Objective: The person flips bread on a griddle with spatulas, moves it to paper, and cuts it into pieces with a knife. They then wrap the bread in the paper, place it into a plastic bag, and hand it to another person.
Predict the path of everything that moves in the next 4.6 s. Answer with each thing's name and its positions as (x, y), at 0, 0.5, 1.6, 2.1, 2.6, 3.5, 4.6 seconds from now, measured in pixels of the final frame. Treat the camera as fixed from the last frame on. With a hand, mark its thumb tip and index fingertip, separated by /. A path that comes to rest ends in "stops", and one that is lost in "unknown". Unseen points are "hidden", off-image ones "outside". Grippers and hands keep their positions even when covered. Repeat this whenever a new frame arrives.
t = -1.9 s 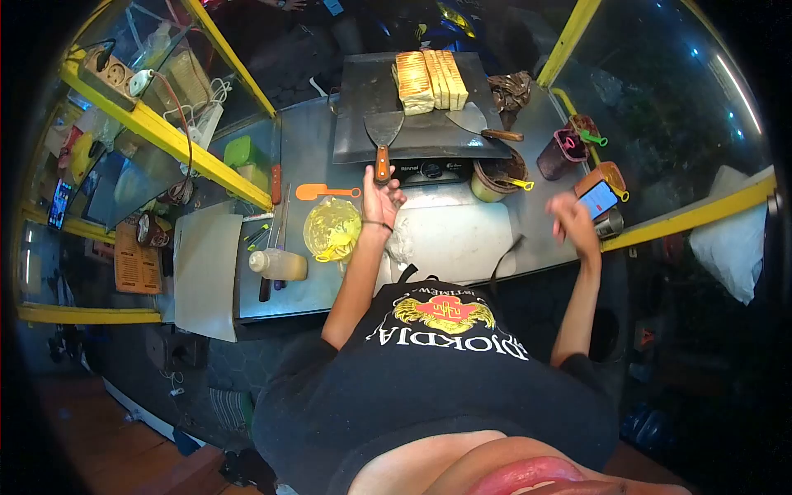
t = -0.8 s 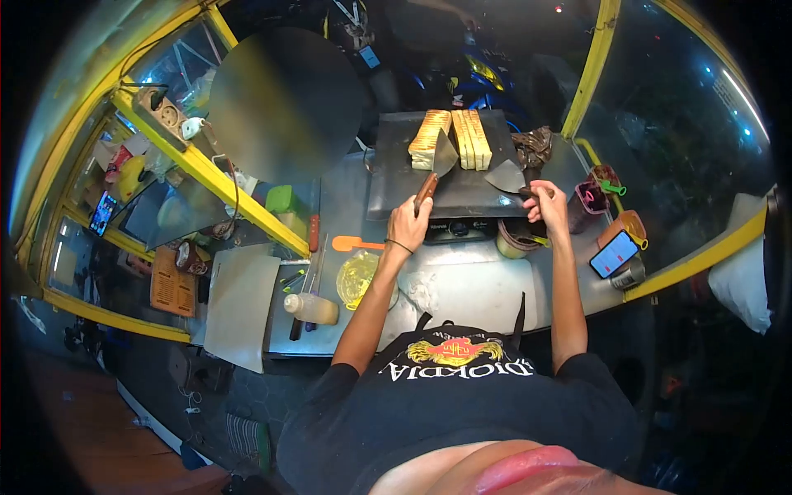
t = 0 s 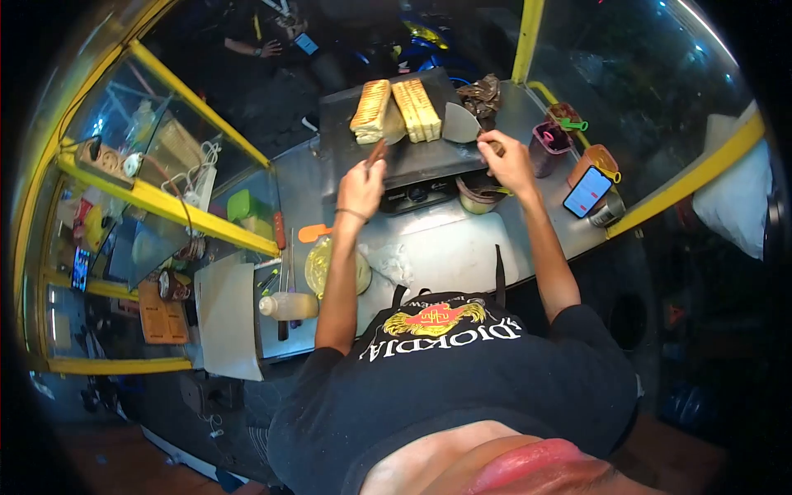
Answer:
metal spatula with orange-brown handle: (386, 137) (377, 134) (381, 129) (377, 131) (380, 139) (259, 243) (209, 328)
metal spatula with dark handle: (473, 130) (485, 130) (461, 138) (458, 139) (480, 141) (345, 194) (305, 235)
toasted layered bread loaf: (416, 110) (416, 110) (414, 115) (411, 121) (419, 130) (314, 188) (214, 309)
left hand: (381, 158)/(379, 171) (373, 153)/(371, 168) (376, 140)/(370, 154) (370, 142)/(366, 158) (370, 149)/(372, 169) (241, 295)/(262, 302) (182, 369)/(203, 371)
right hand: (482, 143)/(481, 141) (503, 138)/(498, 135) (475, 124)/(472, 132) (472, 122)/(470, 128) (494, 123)/(492, 132) (359, 149)/(353, 159) (311, 220)/(314, 219)

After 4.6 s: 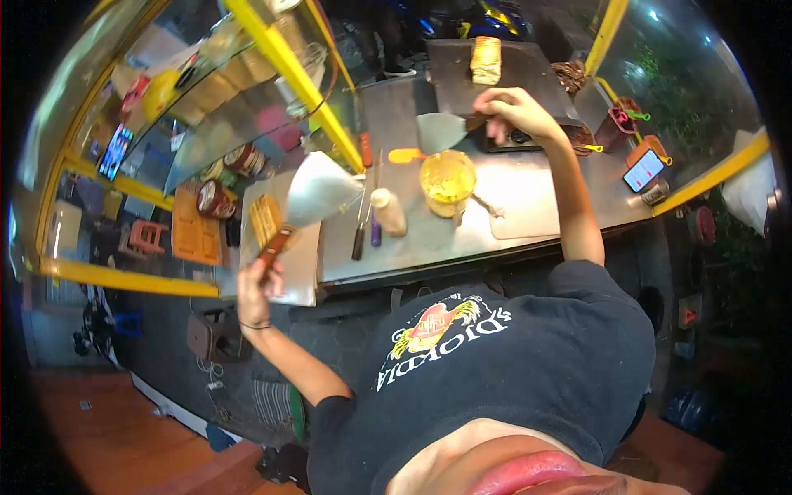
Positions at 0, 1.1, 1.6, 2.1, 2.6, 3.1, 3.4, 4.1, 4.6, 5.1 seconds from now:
metal spatula with orange-brown handle: (301, 213) (462, 63) (487, 58) (494, 99) (499, 112) stops
metal spatula with dark handle: (457, 126) (516, 64) (520, 76) (567, 90) (555, 105) stops
toasted bread loaf: (486, 59) (489, 57) (496, 59) (514, 66) stops
long knife with purple handle: (376, 200) (376, 200) (376, 200) (376, 200) (376, 200) (376, 200) (354, 233) (312, 217) (280, 184) (278, 242)
two-pronged fork with dark handle: (361, 223) (361, 223) (361, 223) (361, 223) (361, 223) (361, 223) (345, 247) (244, 235) (241, 238) (244, 251)
left hand: (256, 255)/(280, 265) (466, 68)/(463, 81) (500, 65)/(484, 71) (501, 106)/(506, 119) (493, 233)/(497, 248) (377, 232)/(361, 228) (358, 266)/(351, 266) (246, 234)/(252, 241) (243, 240)/(252, 244) (241, 264)/(248, 263)
right hand: (485, 105)/(479, 109) (536, 67)/(534, 67) (536, 79)/(535, 76) (582, 93)/(579, 93) (583, 106)/(581, 100) (415, 251)/(407, 248) (368, 269)/(371, 257) (319, 245)/(324, 239) (289, 200)/(293, 194) (300, 266)/(296, 248)

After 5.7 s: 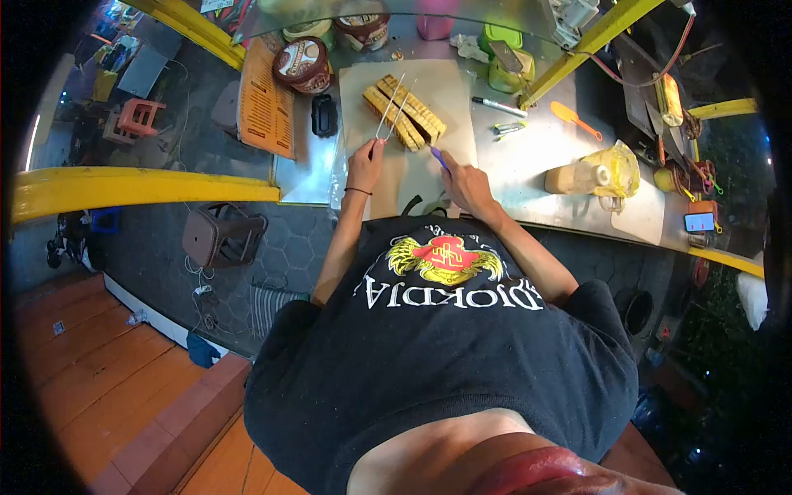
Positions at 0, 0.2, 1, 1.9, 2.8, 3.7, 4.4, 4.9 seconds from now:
toasted layered bread loaf: (403, 113) (402, 112) (406, 112) (410, 109) (432, 112) (426, 92) (456, 98) (461, 94)
long knife with purple handle: (423, 136) (427, 147) (448, 178) (472, 169) (498, 202) (474, 130) (488, 169) (479, 166)
two-pronged fork with dark handle: (385, 124) (384, 122) (386, 123) (368, 143) (390, 113) (387, 128) (439, 44) (456, 50)
left hand: (378, 138)/(380, 139) (380, 138)/(379, 136) (381, 136)/(380, 140) (365, 154)/(374, 146) (401, 138)/(390, 119) (400, 152)/(384, 133) (450, 1)/(434, 20) (472, 22)/(445, 37)
right hand: (445, 167)/(444, 149) (451, 181)/(448, 162) (466, 202)/(464, 181) (498, 221)/(498, 197) (515, 248)/(508, 230) (485, 166)/(486, 147) (497, 215)/(498, 199) (490, 221)/(493, 198)

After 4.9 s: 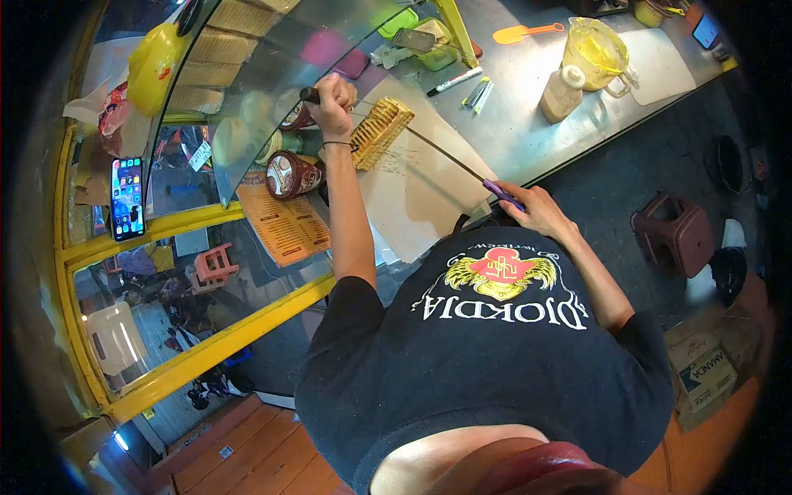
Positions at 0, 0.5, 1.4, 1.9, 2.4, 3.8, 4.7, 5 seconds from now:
toasted layered bread loaf: (379, 132) (373, 129) (376, 127) (376, 131) (367, 146) (377, 136) (378, 135) (369, 141)
long knife with purple handle: (458, 163) (409, 134) (400, 125) (426, 151) (445, 154) (382, 139) (396, 151) (426, 174)
two-pronged fork with dark handle: (340, 106) (358, 101) (356, 98) (355, 101) (327, 114) (346, 118) stops
left hand: (329, 71)/(328, 101) (357, 73)/(354, 95) (357, 71)/(353, 94) (356, 76)/(354, 99) (317, 87)/(315, 113) (349, 93)/(345, 117) (348, 99)/(345, 120) (344, 99)/(341, 121)
right hand: (505, 203)/(495, 178) (439, 161)/(435, 147) (422, 147)/(415, 130) (466, 180)/(452, 164) (487, 194)/(478, 172) (402, 162)/(403, 152) (428, 177)/(416, 159) (477, 211)/(462, 185)

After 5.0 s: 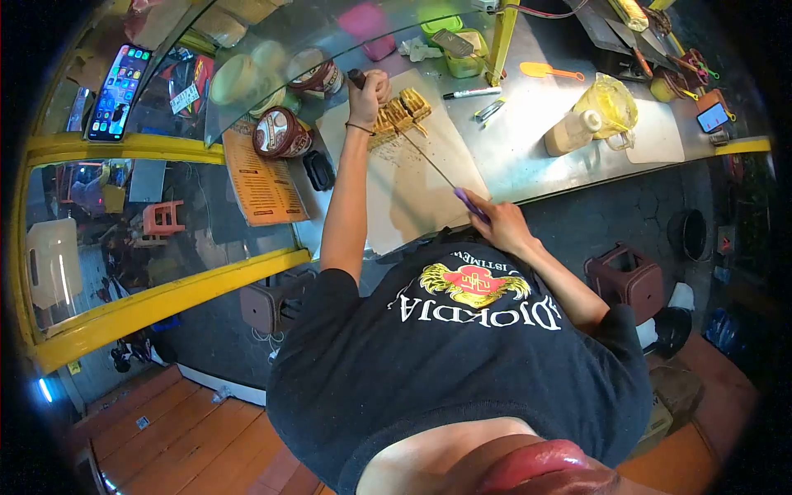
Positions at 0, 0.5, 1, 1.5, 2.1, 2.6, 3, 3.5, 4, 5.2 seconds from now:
long knife with purple handle: (433, 167) (428, 173) (388, 146) (382, 132) (403, 168) (435, 197) (420, 188) (386, 163) (378, 154) (379, 151)
two-pronged fork with dark handle: (372, 90) (356, 93) (355, 99) (353, 101) (350, 105) (350, 104) (331, 101) (346, 116) (346, 118) (334, 123)
left hand: (383, 70)/(370, 90) (363, 75)/(351, 95) (366, 83)/(354, 103) (365, 82)/(353, 101) (362, 84)/(352, 102) (360, 85)/(350, 103) (340, 82)/(329, 107) (355, 96)/(346, 115) stops
right hand: (473, 215)/(464, 186) (464, 218)/(458, 192) (402, 181)/(407, 171) (392, 161)/(393, 147) (421, 198)/(416, 177) (466, 241)/(457, 214) (449, 227)/(443, 200) (407, 196)/(408, 188) (392, 184)/(399, 179) (395, 184)/(395, 169)

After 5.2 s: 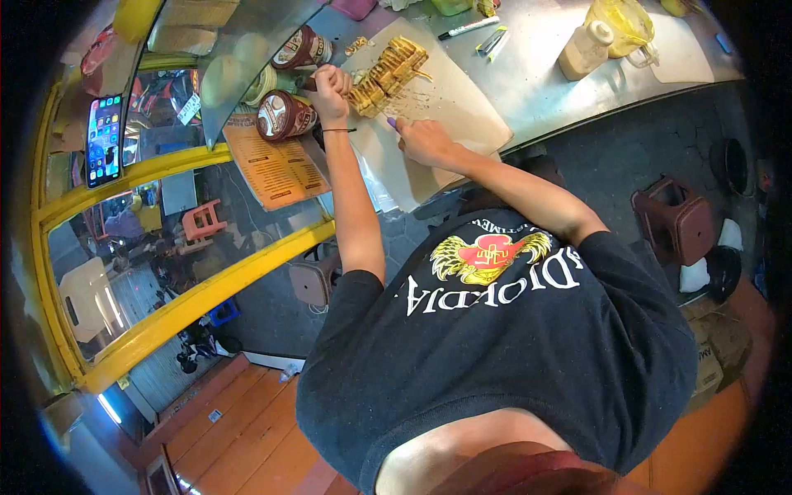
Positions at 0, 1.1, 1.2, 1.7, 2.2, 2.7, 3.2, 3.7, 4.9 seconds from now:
long knife with purple handle: (379, 108) (437, 144) (437, 143) (440, 119) (451, 94) (497, 113) (566, 46) (614, 40) hidden
two-pronged fork with dark handle: (333, 90) (333, 91) (331, 90) (301, 111) (333, 121) (522, 176) (542, 57) stops
left hand: (332, 64)/(327, 84) (328, 64)/(325, 86) (325, 63)/(323, 85) (265, 97)/(275, 119) (293, 112)/(307, 128) (568, 189)/(577, 156) (662, 117)/(667, 136) unknown
right hand: (405, 137)/(401, 122) (481, 185)/(468, 159) (483, 183)/(468, 156) (484, 158)/(470, 129) (488, 130)/(478, 107) (536, 122)/(521, 134) (559, 83)/(554, 86) unknown

